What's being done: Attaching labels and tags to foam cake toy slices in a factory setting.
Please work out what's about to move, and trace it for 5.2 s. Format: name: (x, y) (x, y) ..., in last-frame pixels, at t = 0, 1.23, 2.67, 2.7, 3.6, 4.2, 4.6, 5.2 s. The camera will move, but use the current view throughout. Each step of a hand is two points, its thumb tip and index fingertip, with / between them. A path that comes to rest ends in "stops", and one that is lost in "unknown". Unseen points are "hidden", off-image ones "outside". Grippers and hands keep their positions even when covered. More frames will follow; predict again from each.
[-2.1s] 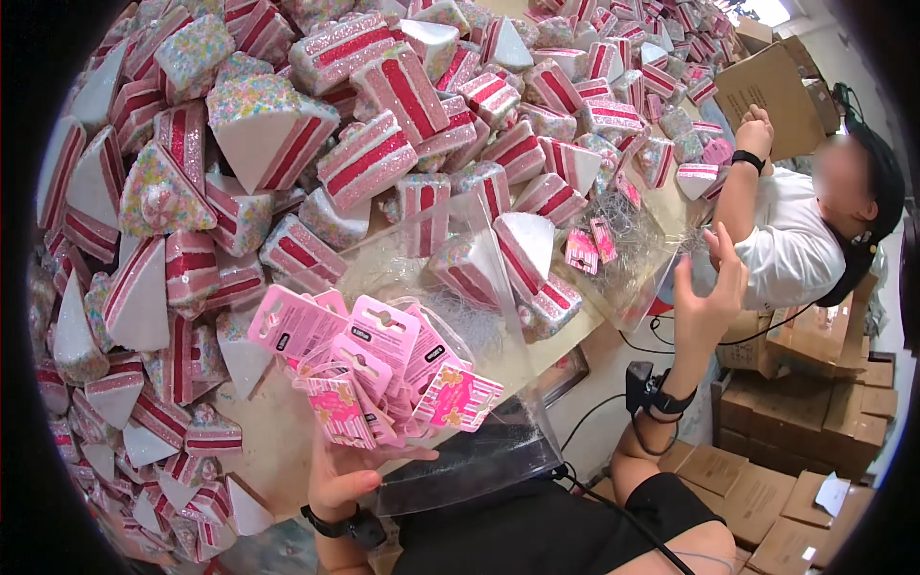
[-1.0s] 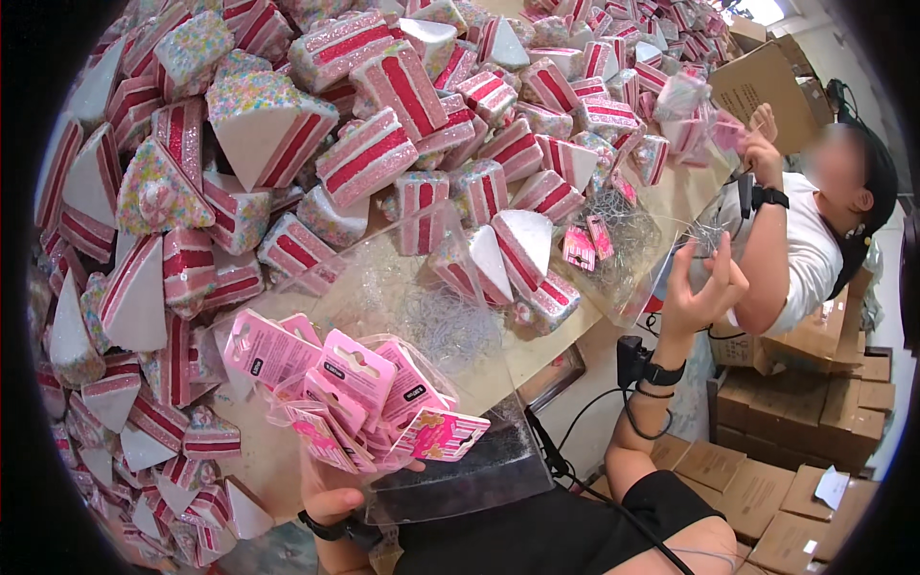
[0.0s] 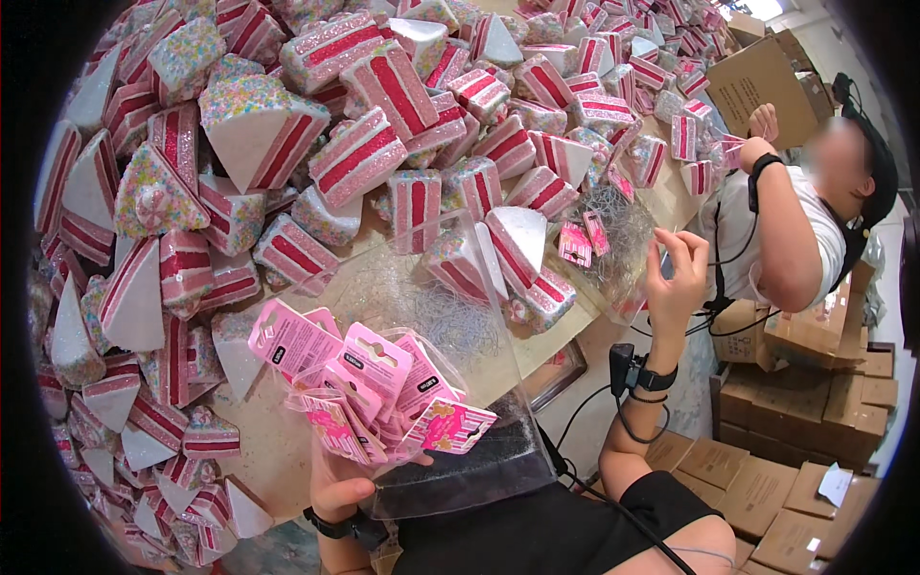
clear plastic tray: (413, 374) (417, 372) (385, 377) (387, 373) (328, 385) (321, 371) (322, 380) (330, 373)
bunch of pink tags: (369, 391) (374, 390) (334, 382) (335, 379) (300, 390) (296, 390) (294, 395) (305, 386)
bunch of silver strings: (640, 237) (646, 233) (653, 229) (652, 231) (657, 231) (712, 195) (738, 188) (716, 185)
left hand: (368, 489)/(358, 382) (374, 486)/(369, 387) (339, 485)/(315, 386) (340, 483)/(319, 385) (311, 482)/(274, 394) (298, 475)/(271, 398) (290, 483)/(271, 401) (296, 475)/(277, 395)
right hand: (647, 248)/(660, 227) (668, 250)/(676, 237) (684, 247)/(684, 229) (680, 251)/(678, 232) (683, 240)/(692, 235) (727, 209)/(736, 212) (751, 199)/(762, 209) (732, 207)/(741, 207)

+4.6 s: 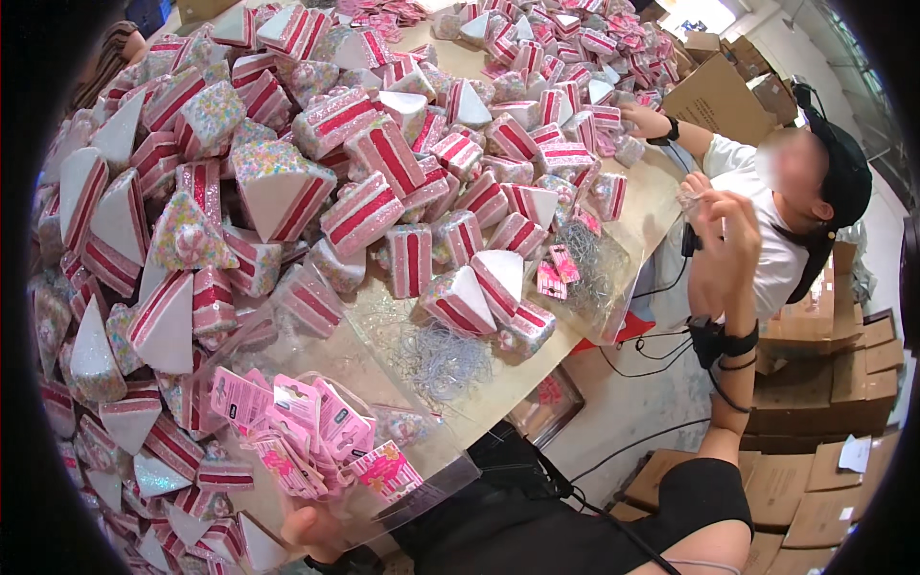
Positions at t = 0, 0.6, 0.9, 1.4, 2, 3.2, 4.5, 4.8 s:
clear plastic tray: (331, 420) (338, 412) (341, 413) (330, 420) (310, 460) (441, 491) (476, 278) (482, 264)
bunch of pink tags: (305, 434) (314, 421) (315, 422) (309, 436) (287, 478) (417, 454) (442, 285) (424, 307)
bunch of silver strings: (687, 201) (666, 203) (648, 209) (601, 293) (411, 363) hidden (455, 370) (455, 370)
left hand: (303, 516)/(281, 442) (309, 508)/(288, 434) (313, 510)/(294, 436) (299, 528)/(279, 452) (286, 568)/(260, 510) outside/(362, 497) (409, 482)/(345, 422) (406, 471)/(349, 407)
right hand: (703, 209)/(713, 215) (688, 220)/(694, 218) (669, 223)/(674, 214) (626, 287)/(648, 288) (445, 380)/(429, 361) (429, 386)/(411, 340) (540, 343)/(576, 261) (537, 332)/(571, 270)

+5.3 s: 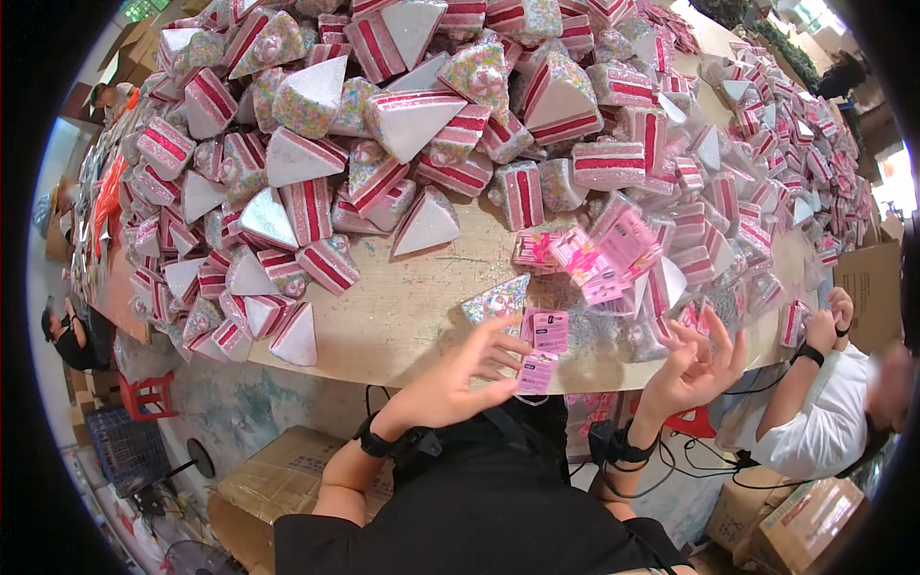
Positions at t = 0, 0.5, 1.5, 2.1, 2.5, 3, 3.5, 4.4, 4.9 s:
clear plastic tray: (690, 244) (707, 243) (734, 367) (724, 352) stops
bunch of pink tags: (592, 262) (587, 264) (555, 278) (555, 278) (555, 278) (547, 275) (549, 268) stops
bunch of silver strings: (586, 327) (586, 327) (586, 327) (586, 327) (593, 326) (575, 323) (562, 335) (562, 335) hidden
foam cake slice with sprinkles: (497, 303) (497, 303) (497, 303) (497, 303) (488, 308) (478, 331) (483, 298) stops
single silver string: hidden hidden hidden hidden hidden hidden (543, 362) (565, 367) (522, 314)
left hand: (513, 388)/(522, 322) (536, 400)/(555, 349) (539, 376)/(555, 337) (491, 318)/(471, 282) (496, 310)/(470, 276) (497, 317)/(482, 281) (480, 340)/(458, 269) (493, 316)/(477, 260) (509, 317)/(500, 312)
right hand: (684, 342)/(739, 321) (701, 350)/(754, 345) (759, 408)/(755, 401) (742, 387)/(747, 384) (575, 345)/(589, 310) (587, 286)/(591, 287) (557, 373)/(564, 361) (576, 369)/(568, 365) (543, 330)/(537, 326)

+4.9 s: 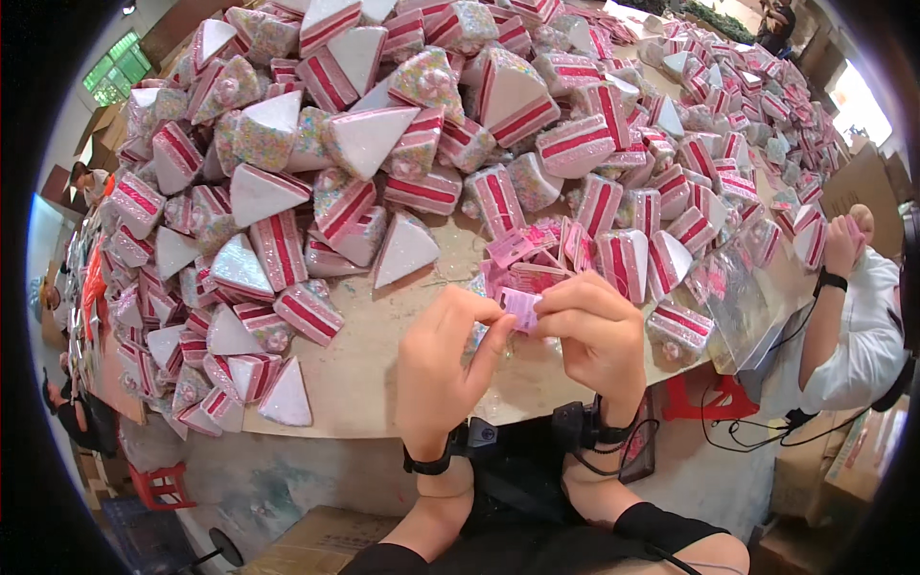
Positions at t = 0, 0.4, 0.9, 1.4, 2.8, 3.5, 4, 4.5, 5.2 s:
single pink tag: hidden hidden hidden hidden (550, 278) (558, 374) (538, 403) (521, 377) (495, 338)
single silver string: (520, 316) (507, 337) (497, 337) (485, 319) (508, 324) (520, 346) (527, 380) (480, 349) (481, 331)
left hand: (506, 321)/(494, 316) (499, 337)/(496, 336) (488, 338)/(482, 336) (480, 317)/(476, 317) (498, 321)/(501, 317) (516, 361)/(515, 352) (501, 404)/(518, 379) (483, 333)/(471, 331) (484, 344)/(461, 322)
right hand: (549, 331)/(540, 325) (575, 318)/(566, 281) (525, 360)/(516, 318) (546, 285)/(554, 258) (582, 279)/(578, 264) (536, 357)/(537, 357) (531, 405)/(540, 394) (488, 365)/(484, 334) (495, 333)/(490, 315)

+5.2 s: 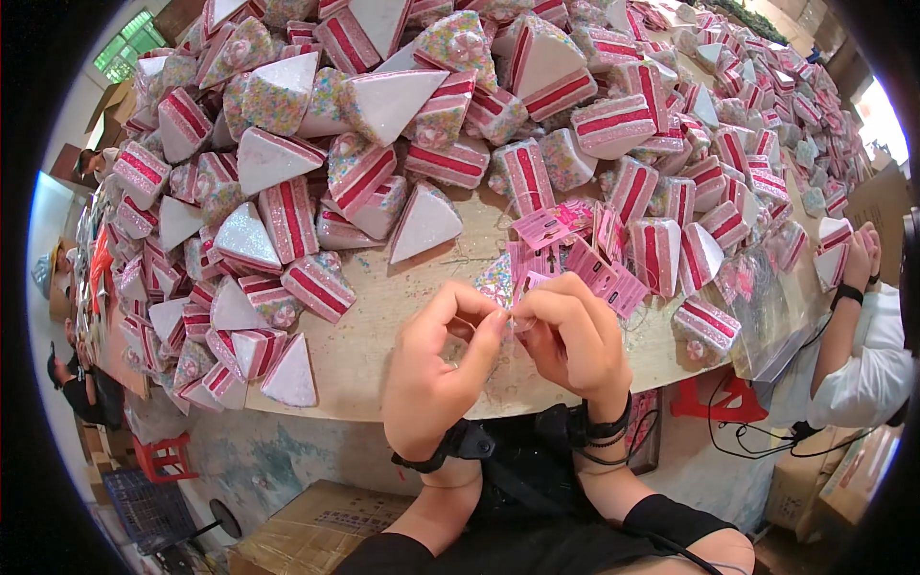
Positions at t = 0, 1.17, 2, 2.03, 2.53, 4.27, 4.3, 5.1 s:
foam cake slice with sprinkles: (494, 285) (523, 290) (521, 282) (522, 283) (529, 299) (537, 292) (536, 293) (533, 280)
single pink tag: (523, 325) (577, 321) (557, 312) (558, 312) (578, 302) (567, 314) (566, 314) (641, 361)
single silver string: (507, 316) (544, 304) (558, 291) (558, 290) (566, 282) hidden hidden (606, 294)
left hand: (511, 331)/(486, 305) (526, 331)/(516, 253) (535, 325)/(514, 247) (535, 323)/(516, 247) (555, 324)/(520, 254) (538, 319)/(549, 262) (539, 321)/(549, 262) (570, 332)/(556, 275)
right hand: (522, 320)/(520, 300) (546, 314)/(558, 290) (548, 303)/(557, 285) (552, 299)/(560, 282) (573, 280)/(580, 269) (586, 290)/(586, 278) (586, 291)/(587, 279) (622, 308)/(624, 303)

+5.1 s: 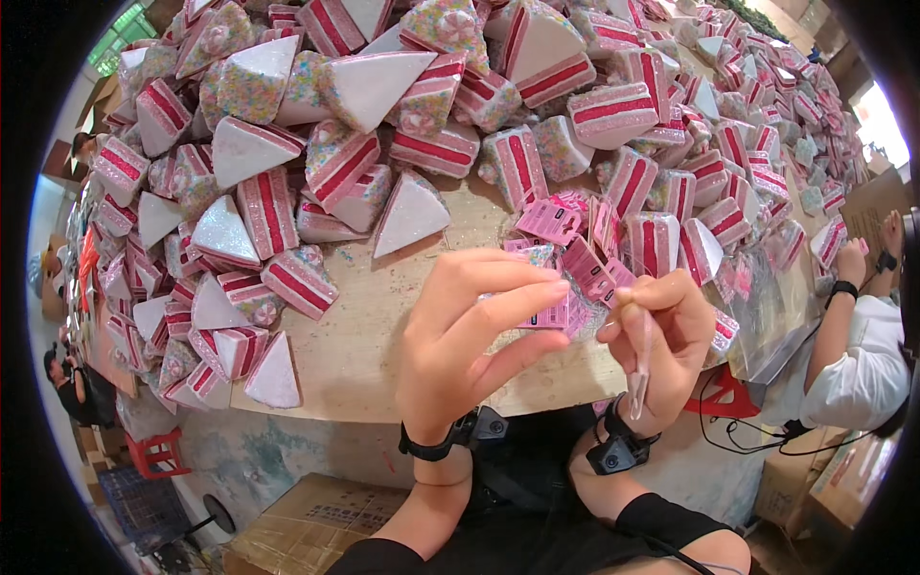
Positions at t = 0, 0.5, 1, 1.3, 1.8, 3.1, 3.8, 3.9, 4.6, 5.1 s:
foam cake slice with sprinkles: (525, 280) (518, 269) (518, 269) (518, 269) (502, 273) (507, 275) (526, 332) (563, 359) hidden hidden
single pink tag: (640, 367) (604, 375) (594, 395) (573, 375) (541, 344) hidden (520, 404) (544, 417) hidden hidden
single silver string: (604, 295) (593, 307) (558, 347) (525, 314) (541, 295) hidden hidden hidden hidden hidden
left hand: (564, 335)/(550, 274) (572, 369)/(575, 304) (562, 363)/(553, 341) (531, 312)/(509, 318) (516, 282)/(485, 256) (492, 312)/(495, 241) (500, 351)/(504, 249) (496, 346)/(495, 246) (507, 307)/(503, 258) (497, 347)/(487, 293)
right hand: (621, 310)/(622, 305) (592, 323)/(591, 313) (565, 359)/(557, 351) (532, 332)/(538, 310) (543, 314)/(556, 297) (538, 327)/(539, 291) (545, 396)/(559, 384) (561, 427)/(574, 416) (789, 329)/(796, 285) (796, 357)/(768, 376)

